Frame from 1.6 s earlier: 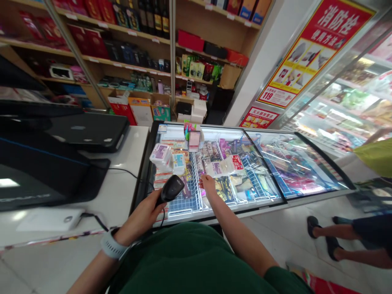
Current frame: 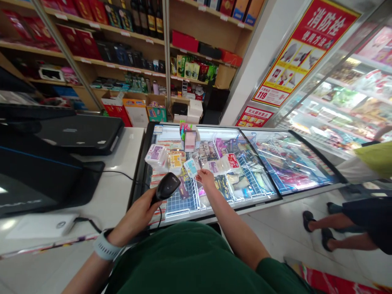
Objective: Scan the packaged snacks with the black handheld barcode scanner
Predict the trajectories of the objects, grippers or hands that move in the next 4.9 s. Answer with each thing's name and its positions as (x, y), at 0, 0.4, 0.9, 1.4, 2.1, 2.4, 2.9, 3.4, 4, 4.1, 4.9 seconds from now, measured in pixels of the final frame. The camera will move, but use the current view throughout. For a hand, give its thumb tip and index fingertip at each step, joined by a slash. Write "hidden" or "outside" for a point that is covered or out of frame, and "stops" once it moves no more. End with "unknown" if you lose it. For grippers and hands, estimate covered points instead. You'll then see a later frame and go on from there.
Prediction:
black handheld barcode scanner: (167, 188) (182, 186) (191, 190) (191, 189) (191, 189) (191, 190) (191, 190) (191, 191) (185, 189) (184, 189) (174, 189)
blue-label snack pack: (191, 167) (203, 173) (207, 174) (207, 174) (207, 173) (206, 173) (207, 173) (207, 173) (214, 168) stops
left hand: (162, 199)/(163, 188) (177, 199)/(179, 185) (186, 203)/(187, 189) (186, 203)/(187, 186) (186, 203)/(187, 187) (186, 202)/(187, 187) (186, 203)/(188, 187) (186, 204)/(188, 191) (181, 202)/(182, 190) (180, 202)/(181, 190) (171, 202)/(171, 191)
right hand: (197, 170)/(200, 172) (211, 176)/(214, 177) (216, 179)/(217, 180) (215, 179)/(217, 179) (216, 178)/(218, 178) (216, 178)/(217, 178) (215, 178)/(217, 178) (215, 179)/(217, 179) (222, 172)/(221, 176) (222, 172)/(222, 175) (221, 179)/(217, 182)

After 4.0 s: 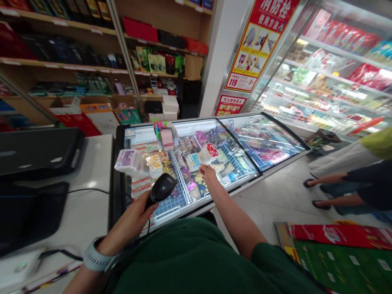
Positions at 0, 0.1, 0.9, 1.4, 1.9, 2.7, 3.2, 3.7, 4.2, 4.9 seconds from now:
black handheld barcode scanner: (162, 189) (161, 188) (150, 191) (138, 196) (128, 199) (133, 195) (148, 189) (166, 189) stops
yellow-label snack pack: (154, 163) (154, 163) (154, 163) (154, 163) (152, 162) (157, 165) (179, 163) (192, 164) stops
left hand: (158, 203)/(159, 190) (157, 203)/(158, 191) (147, 205)/(147, 194) (134, 212)/(134, 201) (124, 215)/(124, 204) (130, 210)/(130, 201) (145, 204)/(145, 192) (161, 203)/(163, 189) stops
right hand: (201, 163)/(202, 167) (202, 163)/(202, 166) (202, 170)/(200, 174) (176, 170)/(176, 174) (157, 165)/(160, 169) (167, 165)/(167, 167) (186, 167)/(186, 167) (199, 169)/(199, 169) stops

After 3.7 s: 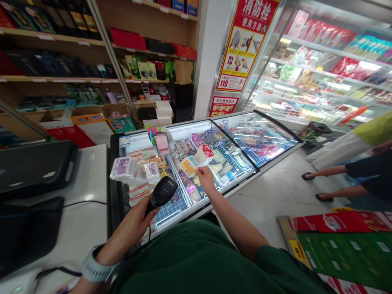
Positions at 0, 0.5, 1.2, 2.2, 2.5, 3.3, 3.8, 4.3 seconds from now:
black handheld barcode scanner: (162, 193) (164, 193) (165, 193) (159, 194) (157, 195) (147, 198) (125, 206) (118, 209)
left hand: (158, 207)/(159, 193) (160, 208)/(161, 193) (161, 207)/(161, 193) (155, 208)/(156, 196) (154, 209)/(154, 197) (144, 212)/(144, 199) (121, 222)/(121, 212) (114, 225)/(114, 215)
right hand: (196, 170)/(196, 171) (195, 171)/(195, 172) (195, 172)/(195, 171) (199, 164)/(199, 168) (199, 164)/(199, 167) (194, 175)/(193, 179) unknown

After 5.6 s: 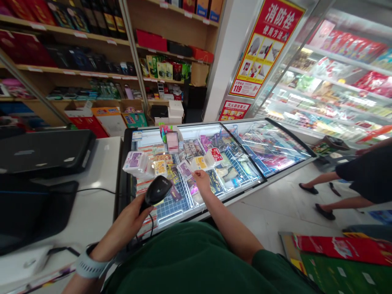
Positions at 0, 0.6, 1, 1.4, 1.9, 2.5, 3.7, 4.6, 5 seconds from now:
black handheld barcode scanner: (157, 191) (173, 190) (175, 191) (176, 190) (177, 191) (172, 192) (134, 200) (133, 200) (147, 193)
purple-label snack pack: (185, 169) (195, 168) (195, 169) (195, 169) (195, 169) (200, 162) stops
yellow-label snack pack: (160, 167) (160, 167) (160, 167) (160, 167) (160, 167) (160, 167) (160, 167) (169, 168) (181, 170)
left hand: (153, 205)/(153, 193) (168, 205)/(168, 191) (169, 205)/(170, 190) (170, 205)/(171, 191) (170, 206)/(171, 190) (167, 206)/(168, 192) (129, 216)/(128, 205) (129, 215)/(128, 205) (143, 209)/(143, 198)
right hand: (193, 173)/(194, 174) (203, 174)/(204, 174) (203, 174)/(205, 174) (204, 175)/(205, 174) (204, 175)/(205, 174) (208, 166)/(209, 169) (171, 172)/(172, 176) (174, 169)/(175, 170) (186, 172)/(187, 174)

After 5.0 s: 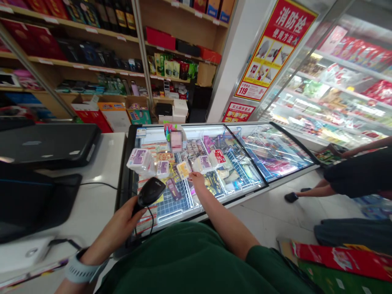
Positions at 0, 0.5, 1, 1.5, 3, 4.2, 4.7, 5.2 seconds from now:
black handheld barcode scanner: (150, 192) (169, 189) (172, 190) (171, 190) (167, 192) (134, 200) stops
yellow-label snack pack: (184, 170) (193, 169) (194, 170) (193, 170) (203, 163) stops
left hand: (146, 207)/(146, 196) (164, 204)/(164, 189) (167, 205)/(167, 194) (164, 205)/(166, 192) (162, 207)/(162, 194) (130, 215)/(129, 204) (127, 215)/(127, 204) (130, 214)/(130, 203)
right hand: (189, 173)/(189, 174) (201, 174)/(202, 173) (203, 175)/(203, 174) (201, 175)/(201, 174) (210, 167)/(211, 170) unknown

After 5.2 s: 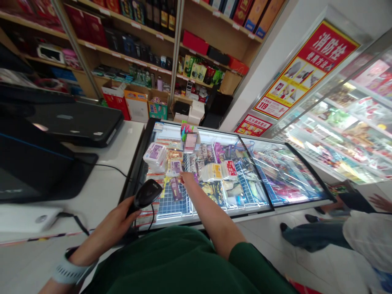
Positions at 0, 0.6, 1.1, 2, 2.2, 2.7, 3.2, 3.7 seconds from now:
black handheld barcode scanner: (146, 194) (157, 193) (175, 193) (187, 197) (188, 197) (189, 197) (190, 197) (184, 196)
purple-label snack pack: (175, 167) (189, 174) (202, 177) (207, 178) (208, 178) (208, 178) (208, 178) (214, 174)
left hand: (141, 209)/(140, 196) (151, 208)/(150, 194) (170, 207)/(171, 192) (180, 211)/(182, 197) (181, 211)/(183, 197) (183, 211)/(184, 198) (183, 212)/(185, 198) (178, 210)/(180, 196)
right hand: (182, 167)/(182, 167) (194, 178)/(195, 179) (211, 185)/(212, 184) (217, 187)/(218, 185) (217, 187)/(218, 185) (218, 187)/(219, 186) (217, 188)/(218, 186) (223, 183)/(223, 183)

